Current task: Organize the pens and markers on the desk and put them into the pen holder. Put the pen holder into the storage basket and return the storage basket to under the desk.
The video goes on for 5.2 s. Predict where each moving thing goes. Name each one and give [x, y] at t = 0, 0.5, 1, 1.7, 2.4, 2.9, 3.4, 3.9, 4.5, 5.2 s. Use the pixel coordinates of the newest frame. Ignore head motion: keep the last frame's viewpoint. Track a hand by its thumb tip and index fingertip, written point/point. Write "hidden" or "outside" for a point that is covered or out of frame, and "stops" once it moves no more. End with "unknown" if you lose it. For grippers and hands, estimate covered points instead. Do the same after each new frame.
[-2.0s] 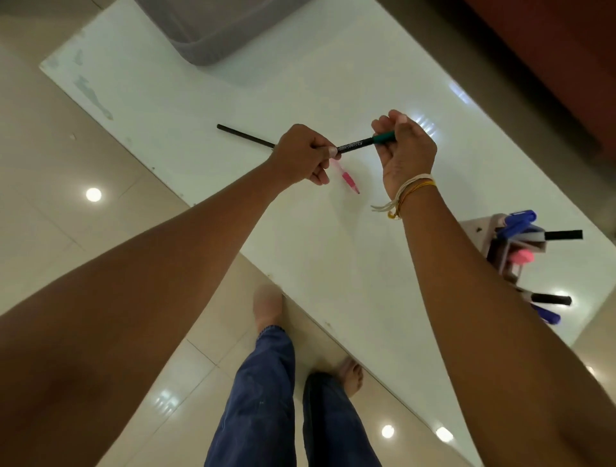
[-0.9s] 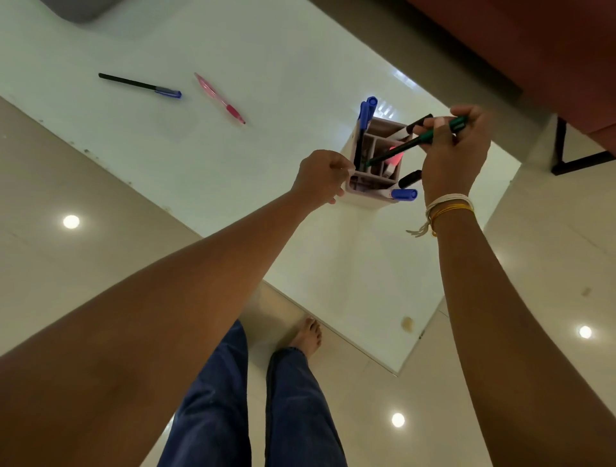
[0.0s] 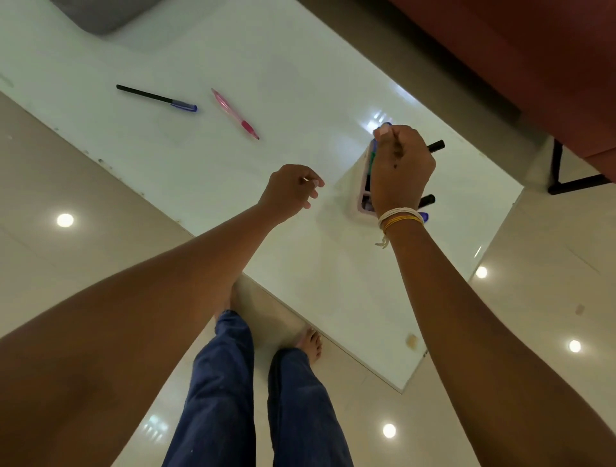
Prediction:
black marker with green cap: [371, 168] [374, 164] [374, 164] [374, 164] [374, 164] [374, 164] [374, 164] [374, 164] [305, 209] [168, 217]
pink pen: [236, 114] [236, 114] [231, 109] [332, 138] [401, 164] [397, 194] [397, 194] [397, 194] [324, 239] [198, 170]
slim black pen with blue cap: [157, 97] [157, 97] [158, 104] [286, 133] [371, 146] [394, 169] [388, 177] [390, 171] [324, 218] [191, 225]
pinkish-beige compartment pen holder: [370, 188] [370, 188] [370, 188] [370, 188] [370, 188] [370, 188] [370, 188] [388, 182] [325, 223] [205, 230]
left hand: [310, 181]/[319, 187] [185, 140]/[198, 146] [161, 113]/[170, 95] [291, 129]/[288, 122] [371, 146]/[363, 141] [392, 169]/[389, 167] [381, 181]/[381, 175] [366, 194]/[354, 179] [290, 247]/[290, 222] [172, 259]/[168, 236]
right hand: [391, 130]/[378, 141] [239, 128]/[252, 119] [241, 124]/[253, 127] [345, 132]/[351, 131] [409, 156]/[408, 153] [432, 176]/[429, 162] [442, 189]/[436, 180] [408, 208]/[397, 211] [327, 260]/[325, 256] [210, 275]/[223, 259]

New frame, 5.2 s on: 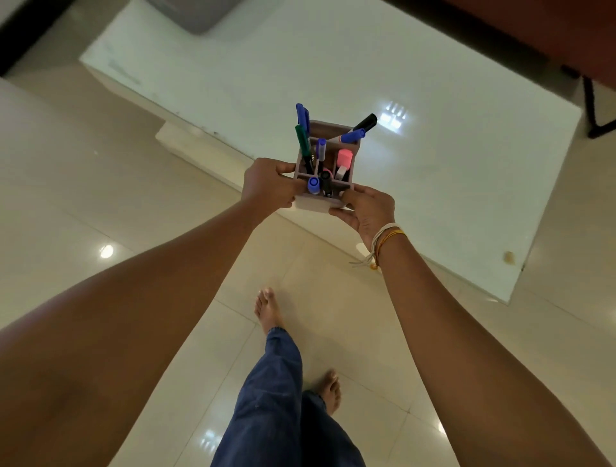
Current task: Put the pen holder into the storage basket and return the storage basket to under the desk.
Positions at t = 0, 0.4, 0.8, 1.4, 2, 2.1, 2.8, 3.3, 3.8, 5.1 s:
black marker with green cap: [305, 150] [217, 44] outside outside outside outside outside [145, 103] [106, 209] [236, 163]
pink pen: [319, 113] [252, 81] outside outside outside outside [216, 39] [179, 138] [139, 239] hidden
slim black pen with blue cap: [321, 157] [242, 59] outside outside outside outside outside [162, 92] [122, 200] [248, 163]
pinkish-beige compartment pen holder: [324, 167] [251, 76] outside outside outside outside [209, 40] [173, 135] [135, 234] [245, 184]
gray perforated storage basket: [194, 12] [194, 12] [194, 12] [194, 12] [194, 12] outside [189, 11] [158, 109] [122, 201] [231, 165]
left hand: [313, 183]/[301, 171] [230, 90]/[222, 78] outside outside outside outside unknown
right hand: [338, 199]/[342, 190] [268, 106]/[269, 96] outside outside outside/[226, 8] [198, 6]/[222, 21] [193, 75]/[201, 73] [168, 198]/[180, 183] [131, 292]/[142, 272] [243, 211]/[246, 203]

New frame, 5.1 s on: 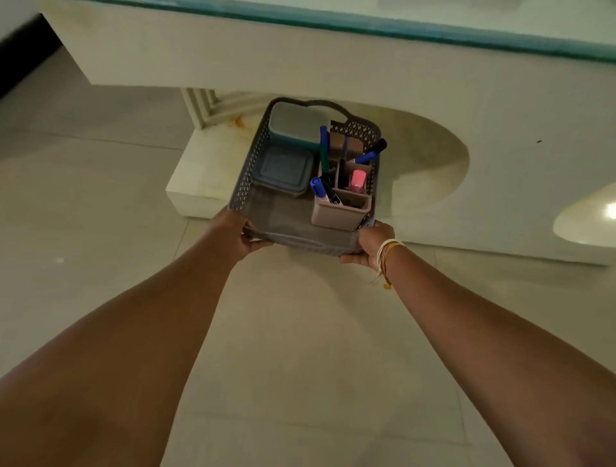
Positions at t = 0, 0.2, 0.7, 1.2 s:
black marker with green cap: [324, 163] [322, 140] [317, 124] [316, 120]
slim black pen with blue cap: [345, 154] [340, 132] [334, 119] [332, 115]
pinkish-beige compartment pen holder: [342, 195] [339, 175] [337, 157] [336, 154]
gray perforated storage basket: [306, 179] [305, 166] [304, 153] [303, 147]
left hand: [253, 222]/[252, 213] [254, 196]/[251, 187] [259, 172]/[252, 167] [257, 165]/[253, 168]
right hand: [356, 239]/[349, 227] [357, 207]/[350, 200] [353, 182]/[351, 182] [362, 168]/[349, 192]

